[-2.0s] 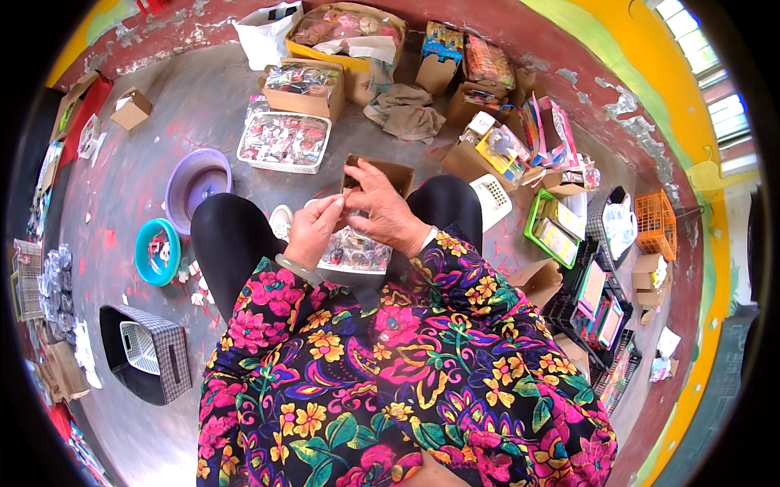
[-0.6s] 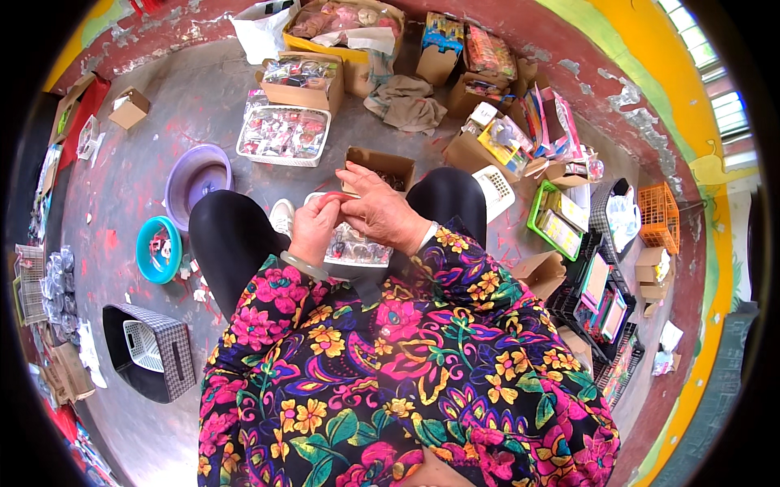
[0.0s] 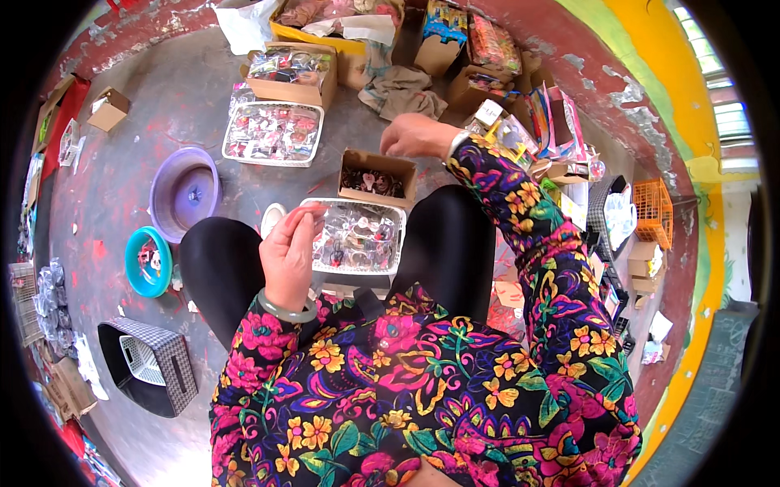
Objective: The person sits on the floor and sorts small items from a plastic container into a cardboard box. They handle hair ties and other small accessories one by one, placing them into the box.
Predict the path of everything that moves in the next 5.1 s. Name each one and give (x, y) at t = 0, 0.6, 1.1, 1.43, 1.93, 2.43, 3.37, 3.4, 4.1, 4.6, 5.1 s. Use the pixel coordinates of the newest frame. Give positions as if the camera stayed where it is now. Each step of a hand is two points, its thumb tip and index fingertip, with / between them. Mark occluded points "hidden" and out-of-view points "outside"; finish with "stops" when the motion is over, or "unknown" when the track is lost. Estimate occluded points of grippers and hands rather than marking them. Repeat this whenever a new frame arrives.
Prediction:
small clear plastic bag: (314, 217) (320, 230) (323, 237) (328, 236) (338, 220) (332, 205) (334, 202) (332, 202) (339, 213) (348, 220) (345, 219)
hair tie with pink ornament: hidden hidden hidden (384, 194) (403, 168) (399, 158) (347, 185) (348, 182) (348, 211) hidden hidden
red adhesive backing strip: (313, 208) (318, 223) (321, 230) (326, 229) (336, 211) (331, 196) (330, 190) (328, 192) (330, 207) hidden hidden
left hand: (305, 216)/(316, 205) (309, 232)/(320, 223) (317, 237)/(325, 231) (322, 236)/(332, 231) (335, 218)/(344, 214) (330, 203)/(344, 200) (329, 203)/(344, 190) (329, 204)/(344, 190) (338, 207)/(350, 212) (344, 214)/(356, 209) (344, 211)/(359, 214)
right hand: (393, 152)/(386, 151) (393, 202)/(382, 200) (376, 197)/(375, 194) (389, 189)/(392, 189) (405, 163)/(405, 165) (406, 155)/(396, 148) (365, 184)/(361, 181) (369, 179)/(366, 178) (364, 204)/(357, 202) (368, 215)/(358, 212) (359, 221)/(345, 213)

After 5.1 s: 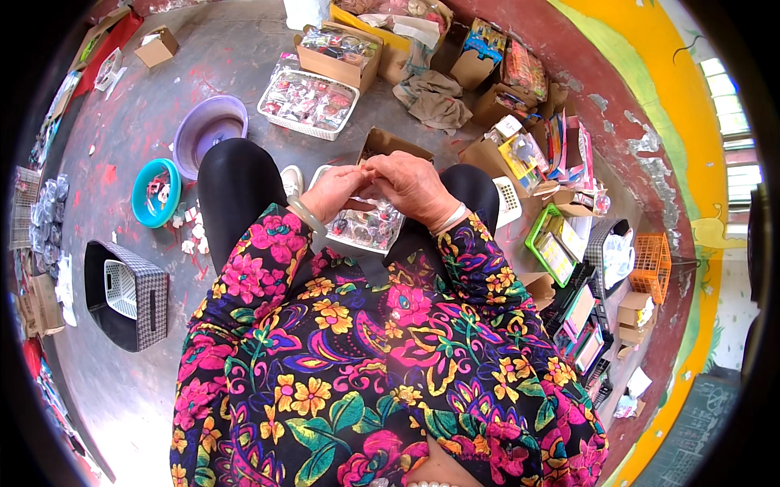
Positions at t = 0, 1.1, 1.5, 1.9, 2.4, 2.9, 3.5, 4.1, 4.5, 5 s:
small clear plastic bag: (367, 178) (360, 181) (358, 183) (367, 178) (364, 178) (365, 168) (360, 167) (362, 160) (355, 158) (356, 156)
hair tie with pink ornament: hidden (355, 189) (355, 189) (370, 183) hidden hidden (352, 177) (372, 180) (363, 178) (365, 174)
red adhesive backing strip: hidden (363, 170) (358, 173) (367, 167) (365, 169) (368, 159) (361, 152) (362, 148) (353, 147) (354, 145)
left hand: (366, 172)/(379, 180) (353, 169)/(367, 173) (356, 172)/(368, 180) (362, 170)/(374, 175) (362, 171)/(378, 174) (354, 159)/(377, 159) (345, 152)/(370, 154) (363, 168)/(368, 167) (355, 166)/(359, 166) (354, 167)/(357, 164)
right hand: (380, 180)/(370, 168) (379, 187)/(376, 163) (369, 191)/(363, 168) (379, 167)/(379, 166) (379, 184)/(369, 178) (383, 185)/(368, 174) (381, 155)/(380, 148) (381, 164)/(377, 167) (369, 178)/(371, 180) (373, 172)/(373, 174)

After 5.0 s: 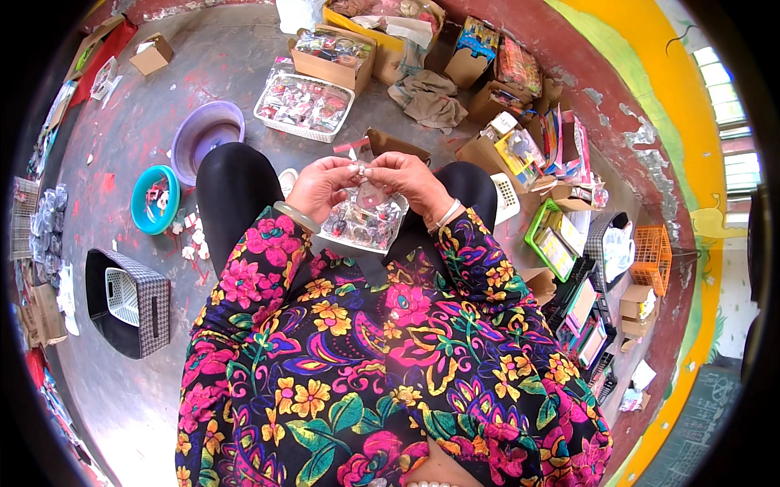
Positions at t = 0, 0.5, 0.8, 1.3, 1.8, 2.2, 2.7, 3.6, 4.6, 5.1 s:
small clear plastic bag: (353, 156) (359, 156) (358, 158) (361, 156) (357, 163) (356, 166) (359, 172) hidden (375, 177) (363, 179)
red adhesive backing strip: (351, 145) (358, 143) (357, 148) (360, 146) (355, 154) (357, 155) hidden hidden (390, 167) (525, 204)
left hand: (352, 167)/(355, 164) (358, 170)/(358, 165) (358, 176)/(358, 168) (354, 171)/(359, 164) (348, 167)/(356, 165) (343, 163)/(354, 158) (358, 169)/(372, 164) (369, 189)/(378, 183) (366, 171)/(378, 170) (350, 164)/(363, 163)
right hand: (370, 172)/(371, 173) (373, 169)/(372, 171) (368, 174)/(366, 172) (373, 169)/(370, 169) (368, 176)/(366, 174) (373, 170)/(372, 166) (365, 171)/(365, 165) (367, 180)/(372, 176) (399, 161)/(394, 161) (531, 208)/(527, 203)

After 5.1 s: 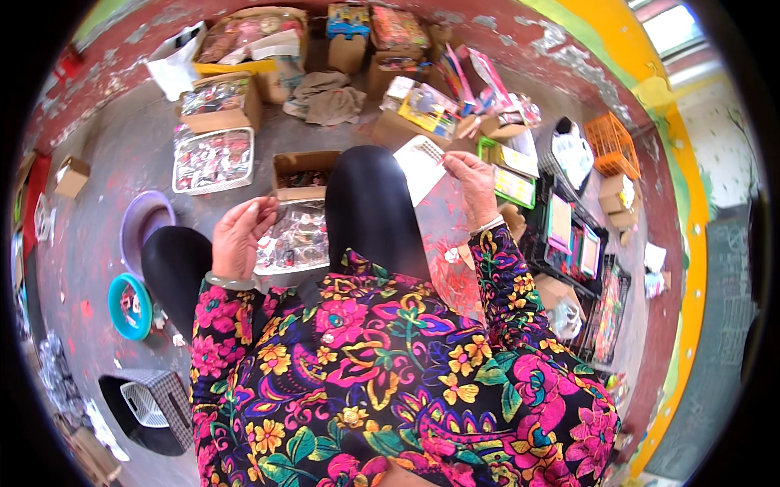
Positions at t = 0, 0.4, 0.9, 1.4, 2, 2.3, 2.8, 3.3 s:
small clear plastic bag: (271, 213) (270, 215) (274, 218) (279, 216) (279, 223) (282, 218) (288, 221) (287, 223)
hair tie with pink ornament: hidden hidden hidden hidden (276, 228) (287, 225) (292, 226) (293, 229)
left hand: (253, 206)/(265, 199) (252, 210)/(264, 203) (251, 211)/(263, 205) (256, 208)/(268, 203) (255, 217)/(270, 207) (259, 218)/(270, 207) (270, 221)/(277, 214) (265, 220)/(274, 214)
right hand: (448, 160)/(443, 157) (450, 235)/(449, 233) (452, 253)/(460, 237) (462, 234)/(466, 233) (291, 213)/(287, 208) (293, 205)/(290, 207) (294, 206)/(290, 206) (298, 213)/(289, 206)

